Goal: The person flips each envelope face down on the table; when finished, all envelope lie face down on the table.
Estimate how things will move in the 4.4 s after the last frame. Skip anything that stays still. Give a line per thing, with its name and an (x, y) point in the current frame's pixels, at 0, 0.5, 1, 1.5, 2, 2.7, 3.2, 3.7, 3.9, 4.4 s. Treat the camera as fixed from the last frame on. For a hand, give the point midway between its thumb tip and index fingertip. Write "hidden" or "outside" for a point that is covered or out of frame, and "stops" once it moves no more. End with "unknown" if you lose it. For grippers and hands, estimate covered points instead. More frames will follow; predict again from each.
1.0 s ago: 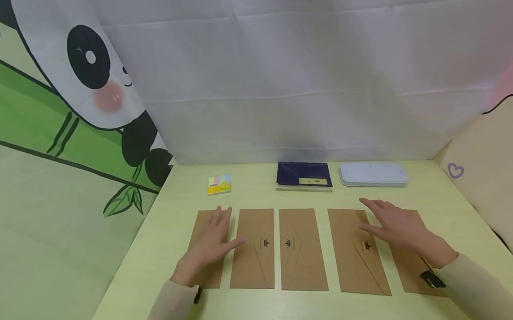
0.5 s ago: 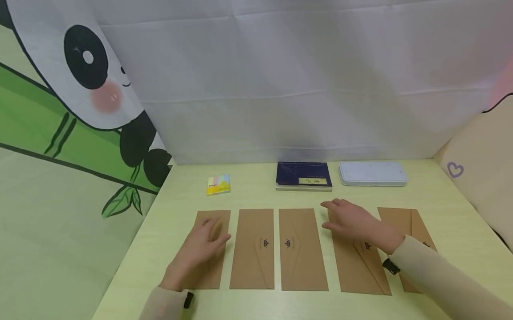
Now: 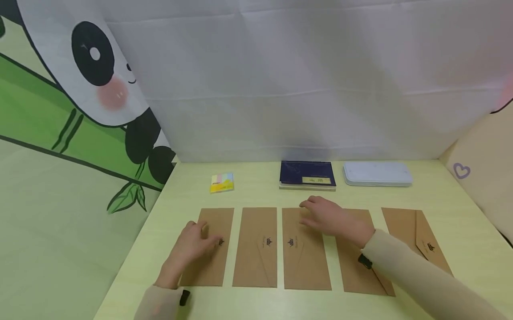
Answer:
left hand: (207, 229) (201, 240) (198, 237) (194, 237) stops
right hand: (293, 214) (269, 222) (252, 233) (239, 237) (234, 242) (227, 243) stops

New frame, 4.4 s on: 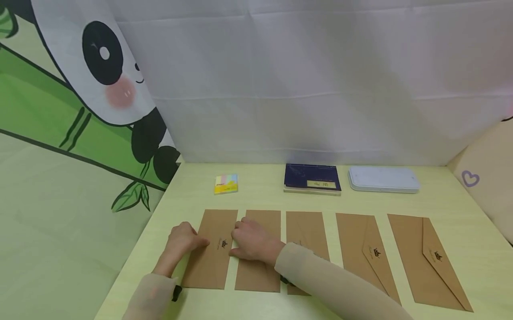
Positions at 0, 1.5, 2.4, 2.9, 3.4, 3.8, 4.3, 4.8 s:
left hand: (195, 240) (193, 238) (188, 233) (194, 226) (198, 221) (203, 219) (209, 216) (210, 216)
right hand: (227, 247) (228, 247) (225, 248) (217, 245) (207, 240) (199, 238) (204, 229) (206, 229)

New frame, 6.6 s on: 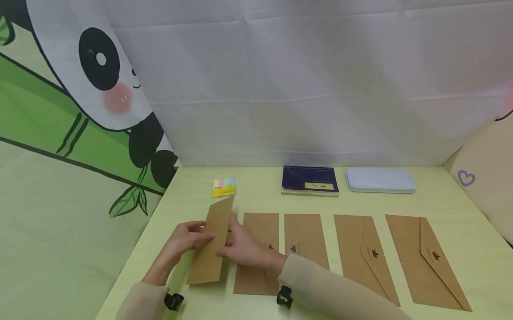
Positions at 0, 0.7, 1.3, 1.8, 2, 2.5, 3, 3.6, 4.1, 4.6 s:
left hand: (203, 227) (198, 233) (197, 236) (197, 237) (196, 236) (197, 237) (201, 233) (229, 238) (234, 246) (235, 249)
right hand: (211, 231) (222, 237) (222, 247) (221, 250) (221, 249) (222, 248) (227, 240) (249, 236) (265, 241) (271, 251)

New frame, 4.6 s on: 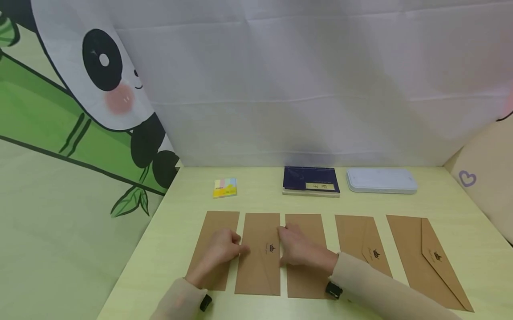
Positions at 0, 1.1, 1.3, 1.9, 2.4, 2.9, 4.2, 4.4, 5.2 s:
left hand: (236, 249) (238, 248) (238, 248) (241, 246) (243, 240) (242, 240) (240, 238) (241, 236) (245, 228)
right hand: (272, 251) (272, 249) (272, 251) (272, 252) (271, 251) (271, 252) (271, 250) (271, 249) (263, 244)

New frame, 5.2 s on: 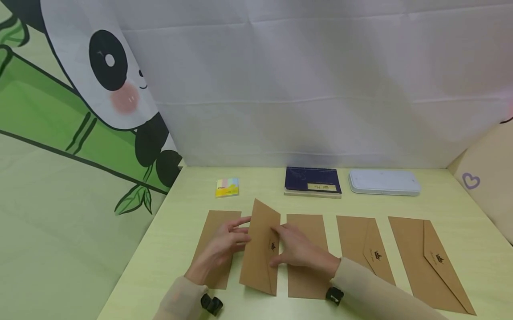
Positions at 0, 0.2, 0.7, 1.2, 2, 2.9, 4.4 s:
left hand: (246, 227) (248, 227) (253, 225) (257, 226) (256, 229) (247, 237) (238, 248)
right hand: (263, 244) (262, 242) (259, 239) (257, 235) (260, 227) (269, 233) (271, 246)

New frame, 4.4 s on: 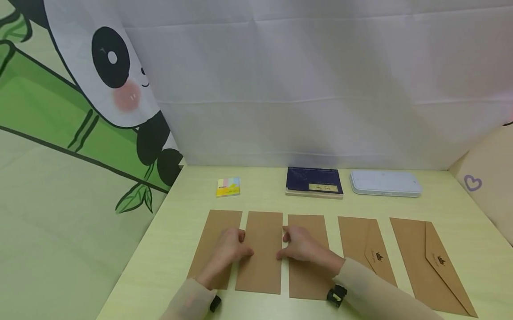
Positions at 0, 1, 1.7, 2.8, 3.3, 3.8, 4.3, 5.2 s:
left hand: (239, 248) (278, 261) (279, 262) (283, 260) (284, 259) (288, 255) (294, 246) (301, 239)
right hand: (272, 247) (315, 244) (323, 253) (320, 240) (321, 239) (323, 237) (319, 234) (303, 237)

